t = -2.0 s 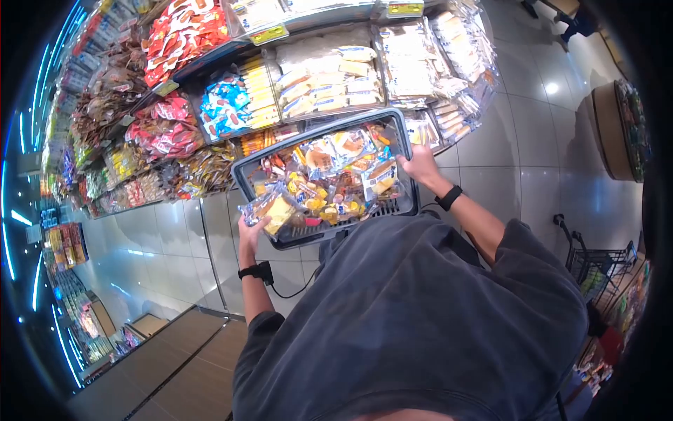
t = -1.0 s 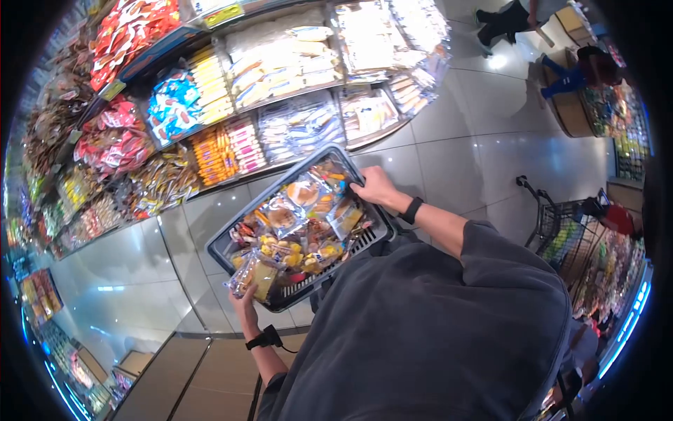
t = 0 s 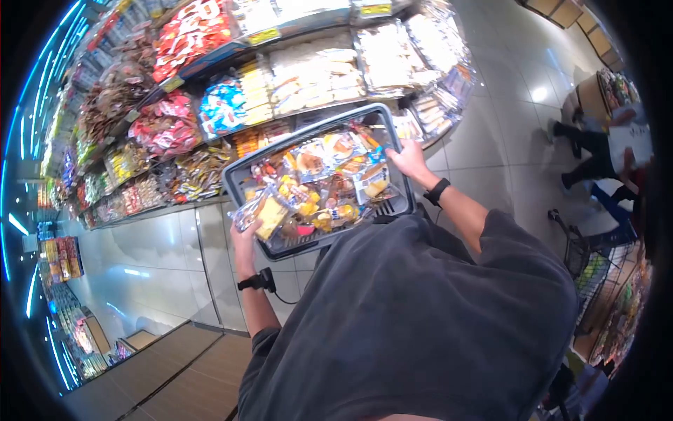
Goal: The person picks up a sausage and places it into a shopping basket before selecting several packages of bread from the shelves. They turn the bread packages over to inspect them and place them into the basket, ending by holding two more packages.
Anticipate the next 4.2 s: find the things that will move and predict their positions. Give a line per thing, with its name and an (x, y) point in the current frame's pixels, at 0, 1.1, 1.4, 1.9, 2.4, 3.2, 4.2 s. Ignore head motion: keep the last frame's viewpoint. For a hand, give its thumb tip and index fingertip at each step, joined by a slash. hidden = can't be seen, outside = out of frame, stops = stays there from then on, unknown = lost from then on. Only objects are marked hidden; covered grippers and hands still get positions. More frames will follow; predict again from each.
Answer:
dark plastic shopping basket: (320, 181) (316, 188) (331, 188) (397, 210) (463, 233) (539, 189) (489, 122)
clear packet of yellow cake: (267, 214) (270, 205) (271, 221) (337, 262) (417, 288) (504, 241) (476, 144)
left hand: (262, 225)/(252, 213) (264, 212)/(255, 200) (265, 229)/(258, 216) (335, 272)/(322, 259) (419, 299)/(404, 292) (508, 248)/(496, 245) (474, 144)/(469, 143)
right hand: (390, 155)/(395, 153) (388, 155)/(392, 149) (387, 163)/(393, 160) (421, 170)/(426, 166) (466, 180)/(464, 173) (526, 150)/(522, 144) (497, 118)/(496, 116)

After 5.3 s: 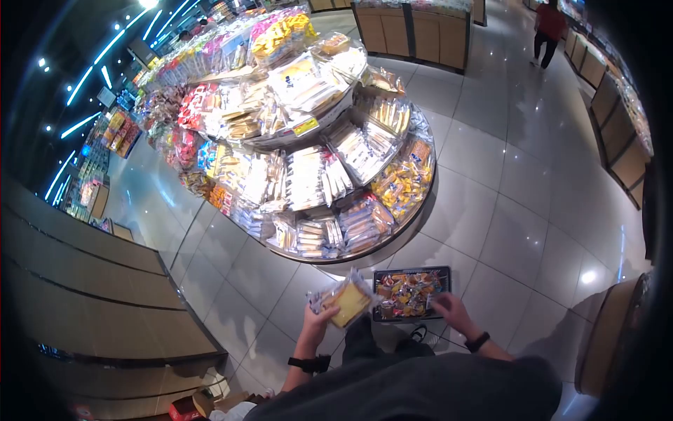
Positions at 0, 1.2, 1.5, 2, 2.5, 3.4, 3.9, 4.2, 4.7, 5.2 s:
clear packet of yellow cake: (348, 300) (347, 206) (324, 269) (286, 301) (298, 273) (282, 287) (283, 282) stops
left hand: (338, 308)/(334, 293) (288, 198)/(292, 189) (300, 258)/(300, 250) (279, 287)/(281, 287) (287, 261)/(284, 255) (277, 269)/(278, 261) stops
right hand: (437, 307)/(439, 300) (320, 202)/(332, 192) (365, 242)/(371, 241) (384, 226)/(389, 216) (379, 236)/(387, 225) (389, 223)/(394, 222) (387, 209)/(390, 211) (390, 205)/(392, 206) (392, 205)/(394, 205) (398, 204)/(401, 204)

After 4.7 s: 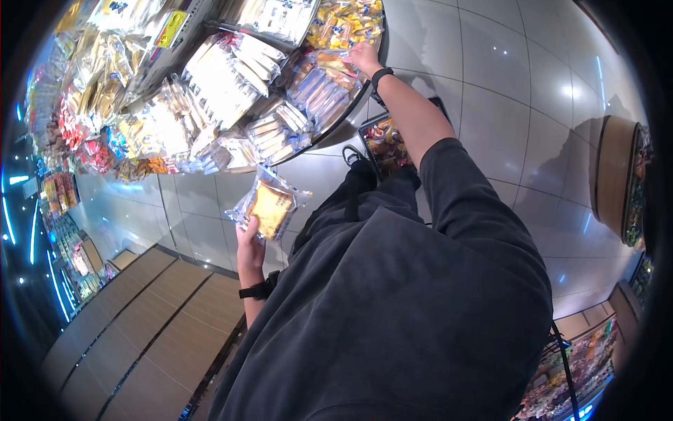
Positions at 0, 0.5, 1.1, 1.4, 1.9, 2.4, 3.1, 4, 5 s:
clear packet of yellow cake: (269, 205) (262, 203) (256, 197) (260, 178) (276, 159) (290, 145) (331, 86) stops
clear packet of yellow cake: hidden hidden hidden hidden (315, 101) (304, 74) (308, 71) stops
left hand: (254, 218)/(251, 203) (249, 217)/(247, 203) (243, 208)/(241, 195) (248, 190)/(243, 177) (267, 162)/(263, 156) (279, 151)/(280, 146) (319, 94)/(315, 98) (367, 171)/(361, 166) (346, 148)/(344, 152)
right hand: (347, 52)/(350, 51) (356, 48)/(359, 46) (357, 61)/(361, 60) (338, 71)/(345, 67) (323, 105)/(328, 100) (317, 80)/(324, 60) (443, 203)/(445, 201) (459, 160)/(462, 159) (462, 134)/(467, 138)

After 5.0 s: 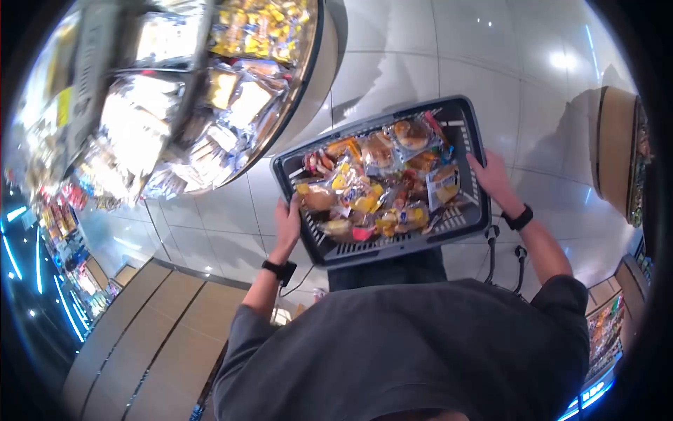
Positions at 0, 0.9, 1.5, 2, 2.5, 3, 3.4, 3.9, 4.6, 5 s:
dark plastic shopping basket: (381, 182) (195, 374) (163, 336) (214, 364) (362, 372) (527, 165) (487, 36) (425, 32) (416, 27) (416, 27)
clear packet with a brown bun: (314, 197) (314, 197) (314, 197) (314, 197) (314, 197) (314, 197) (314, 197) (314, 197) (314, 197) (390, 52)
left hand: (294, 198)/(295, 200) (160, 360)/(169, 359) (142, 338)/(150, 335) (157, 327)/(165, 324) (224, 311)/(233, 296) (373, 84)/(366, 97) (398, 36)/(388, 47) (379, 50)/(373, 57) (389, 50)/(378, 39) (388, 58)/(379, 45)
right hand: (466, 160)/(473, 163) (231, 390)/(250, 381) (167, 329)/(175, 318) (275, 401)/(293, 394) (474, 393)/(475, 387) (610, 196)/(606, 209) (554, 45)/(560, 50) (469, 17)/(472, 15) (428, 30)/(425, 19) (420, 45)/(418, 37)

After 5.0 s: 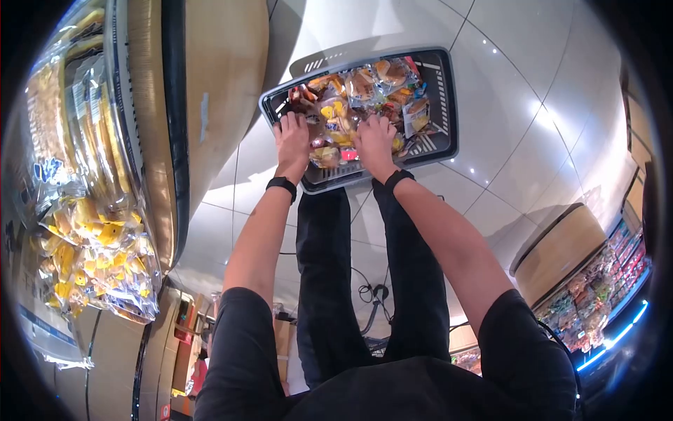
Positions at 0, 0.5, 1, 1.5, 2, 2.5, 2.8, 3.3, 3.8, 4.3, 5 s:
yellow-ended wrapped snack packets: (347, 135) (349, 134) (401, 257) (550, 392) hidden outside outside (95, 365) (91, 372) (91, 372) hidden
clear packet with a brown bun: (309, 132) (309, 131) (293, 192) (298, 256) (249, 199) (242, 190) (243, 192) (212, 223) (222, 208) (229, 197) (175, 191)
left hand: (304, 139)/(299, 115) (317, 149)/(301, 131) (283, 229)/(262, 211) (290, 370)/(256, 358) outside (167, 409)/(181, 404) (170, 394)/(166, 385) (146, 384)/(151, 380) (154, 407)/(147, 403) outside/(113, 403) unknown
right hand: (356, 140)/(362, 125) (348, 139)/(357, 132) (417, 210)/(410, 193) (530, 327)/(532, 326) outside (168, 406)/(167, 405) (161, 376)/(164, 368) (127, 294)/(131, 281) (146, 326)/(150, 307) outside unknown

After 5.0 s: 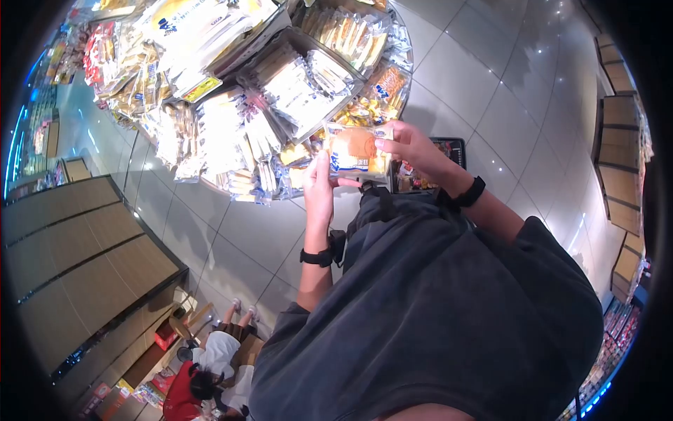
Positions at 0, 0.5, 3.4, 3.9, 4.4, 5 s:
clear packet with a brown bun: (357, 148) (385, 161) hidden hidden (284, 222) (236, 263)
left hand: (322, 154)/(335, 148) (350, 183)/(348, 175) unknown
right hand: (378, 146)/(376, 143) (422, 164)/(430, 154) unknown

